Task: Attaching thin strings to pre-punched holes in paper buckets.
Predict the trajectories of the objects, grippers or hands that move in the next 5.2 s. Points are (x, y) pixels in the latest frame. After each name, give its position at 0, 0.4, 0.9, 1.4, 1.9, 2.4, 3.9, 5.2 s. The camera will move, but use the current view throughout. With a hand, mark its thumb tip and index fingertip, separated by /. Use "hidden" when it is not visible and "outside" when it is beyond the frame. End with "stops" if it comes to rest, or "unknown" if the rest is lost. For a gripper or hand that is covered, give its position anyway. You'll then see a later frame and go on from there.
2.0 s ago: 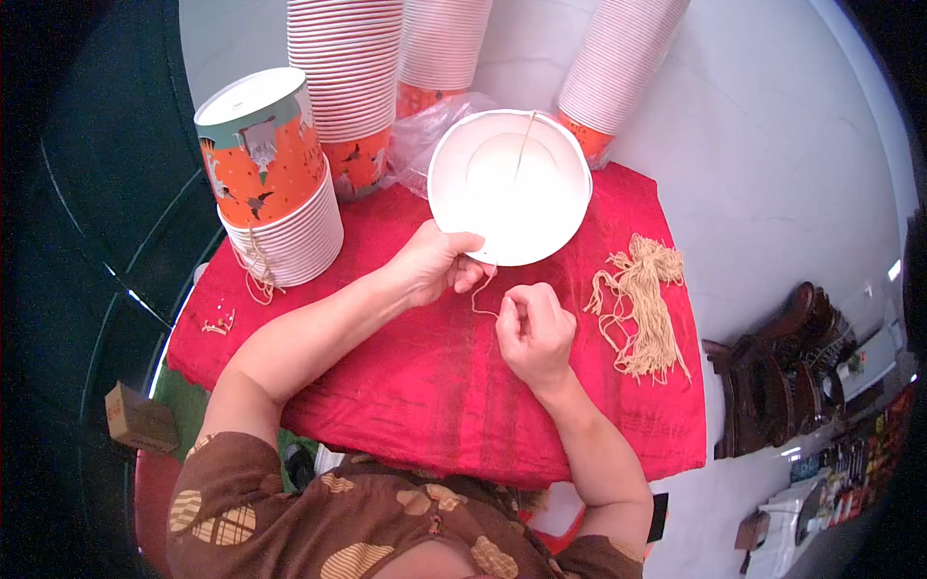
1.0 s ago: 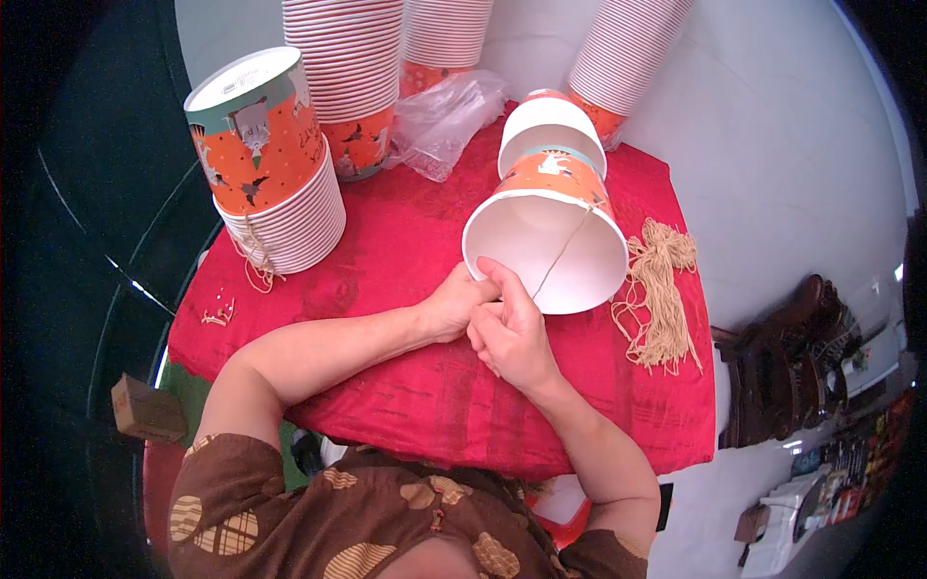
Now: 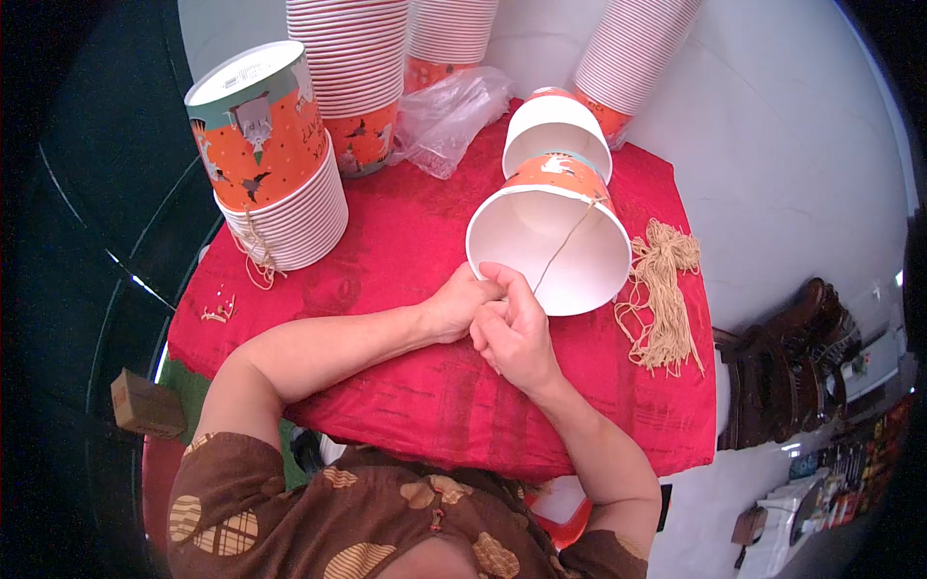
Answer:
orange Halloween paper bucket: (549, 234) (553, 239) (545, 226) (479, 127) (528, 169) (521, 184) (499, 178) (511, 194)
thin tan string: (547, 268) (557, 278) (544, 271) (477, 186) (518, 231) (498, 236) (467, 233) (471, 251)
left hand: (514, 286)/(524, 273) (517, 286)/(525, 270) (513, 277)/(520, 257) (481, 190)/(493, 186) (511, 234)/(522, 230) (509, 242)/(522, 244) (476, 235)/(465, 281) (482, 245)/(470, 294)
right hand: (483, 316)/(480, 273) (481, 316)/(481, 270) (486, 309)/(479, 308) (513, 285)/(501, 285) (562, 258)/(512, 288) (582, 253)/(559, 255) (526, 281)/(521, 284) unknown

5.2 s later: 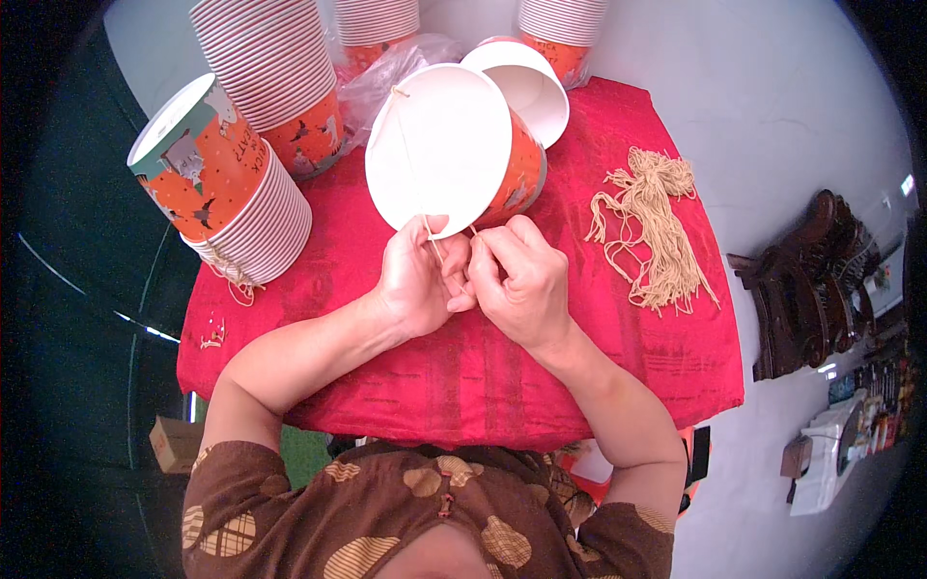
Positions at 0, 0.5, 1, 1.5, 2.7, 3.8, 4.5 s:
orange Halloween paper bucket: (452, 152) (452, 153) (453, 144) (487, 136) (417, 182) stops
thin tan string: (424, 220) (428, 221) (439, 203) (480, 200) (435, 231) (434, 232) (425, 249)
left hand: (436, 212)/(432, 265) (438, 216)/(432, 268) (446, 216)/(462, 254) (491, 231)/(487, 270) (459, 244)/(456, 240) (462, 244)/(460, 251) (457, 244)/(456, 234)

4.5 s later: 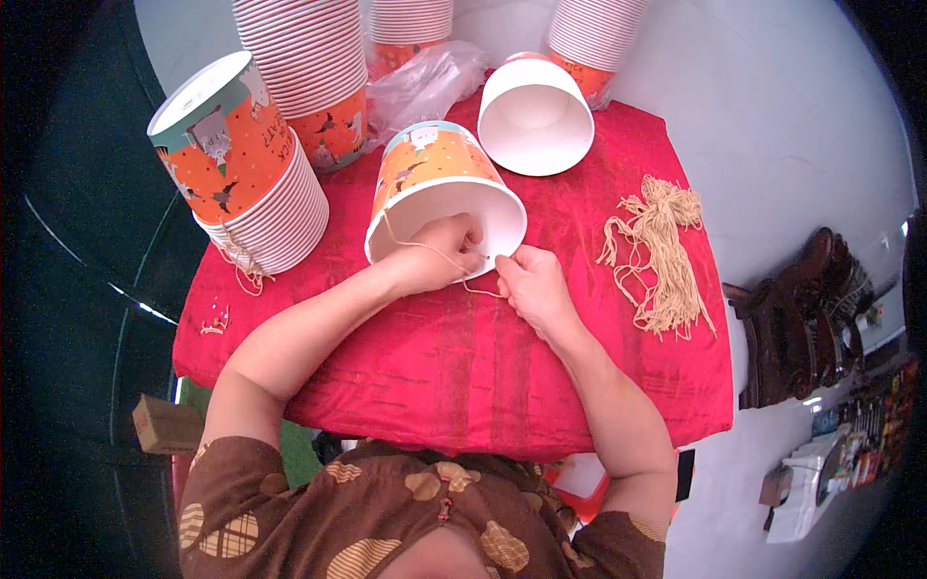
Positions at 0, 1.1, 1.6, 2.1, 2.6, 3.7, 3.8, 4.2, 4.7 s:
orange Halloween paper bucket: (442, 194) (453, 198) (455, 201) (464, 196) (458, 198) (449, 198) (439, 199) stops
thin tan string: (442, 256) (464, 277) (450, 293) (476, 263) (471, 271) (464, 273) (458, 276) (448, 282) (455, 278)
left hand: (474, 255)/(473, 244) (483, 274)/(475, 272) (480, 271)/(474, 270) (485, 276)/(480, 275) (489, 270)/(481, 279) (485, 273)/(479, 279) (474, 277)/(473, 281) (470, 283)/(471, 286) (475, 280)/(466, 279)
right hand: (497, 257)/(493, 272) (493, 271)/(489, 287) (495, 295)/(502, 294) (508, 274)/(512, 275) (500, 285)/(502, 290) (510, 264)/(505, 258) (503, 269)/(499, 259) (486, 281)/(488, 273) (487, 280)/(488, 281)

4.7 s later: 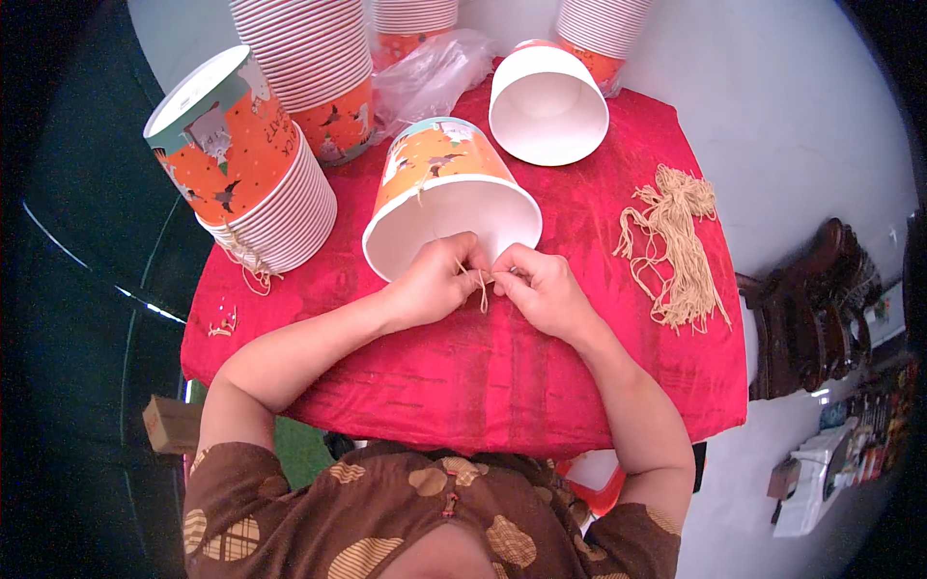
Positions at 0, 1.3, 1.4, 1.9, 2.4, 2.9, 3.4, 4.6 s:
thin tan string: (468, 272) (452, 281) (451, 282) (452, 281) (462, 264) (459, 262) (449, 264) (447, 277)
left hand: (489, 275)/(479, 273) (475, 290)/(473, 285) (474, 289)/(474, 283) (474, 286)/(478, 278) (469, 280)/(476, 264) (465, 277)/(464, 262) stops
right hand: (501, 274)/(502, 275) (453, 386)/(452, 380) (459, 359)/(468, 357) (499, 273)/(503, 266) (499, 266)/(496, 258) (501, 266)/(493, 252) (492, 277)/(489, 265) (487, 274)/(491, 269)

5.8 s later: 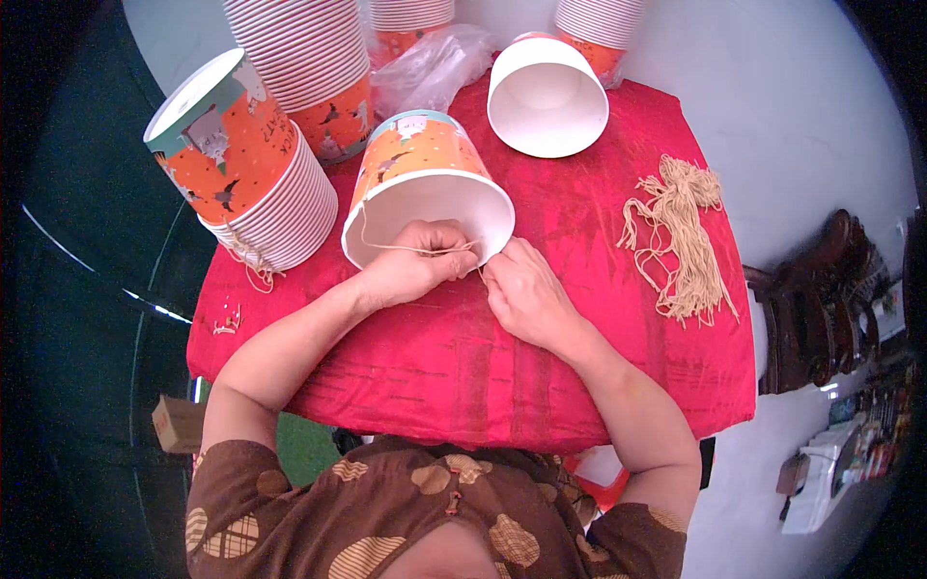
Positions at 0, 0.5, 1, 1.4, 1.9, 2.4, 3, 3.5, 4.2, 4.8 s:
orange Halloween paper bucket: (426, 185) (411, 195) (432, 192) (438, 190) (447, 186) (444, 183) (439, 183) (431, 183) (435, 183) (438, 187)
thin tan string: (417, 250) (412, 271) (438, 260) (457, 245) (464, 243) (459, 250) (482, 241) (497, 233) (438, 296) (438, 294)
left hand: (476, 259)/(468, 272) (485, 262)/(480, 269) (474, 275)/(475, 266) (473, 275)/(477, 264) (475, 281)/(479, 265) (481, 281)/(478, 267) (474, 275)/(476, 267) (473, 265)/(468, 268) (474, 261)/(468, 266) (484, 263)/(481, 265)
right hand: (496, 280)/(494, 271) (498, 278)/(497, 265) (498, 275)/(498, 278) (498, 274)/(498, 274) (501, 278)/(500, 278) (503, 276)/(508, 261) (513, 266)/(517, 265) (541, 243)/(538, 252) (515, 266)/(520, 279) (500, 268)/(502, 262)

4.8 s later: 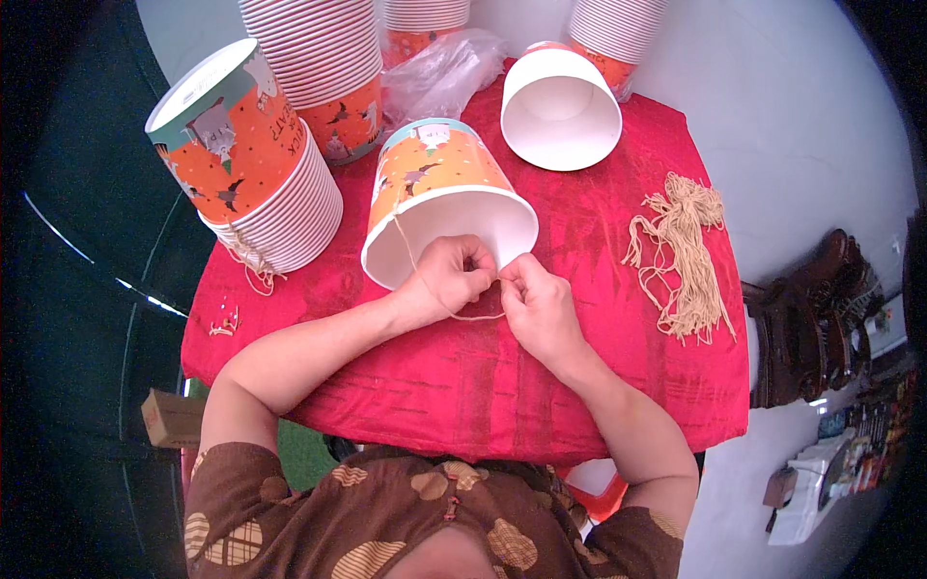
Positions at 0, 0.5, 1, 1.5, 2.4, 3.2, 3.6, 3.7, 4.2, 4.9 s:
thin tan string: (442, 304) (449, 294) (452, 291) (448, 283) (449, 278) (451, 273) stops

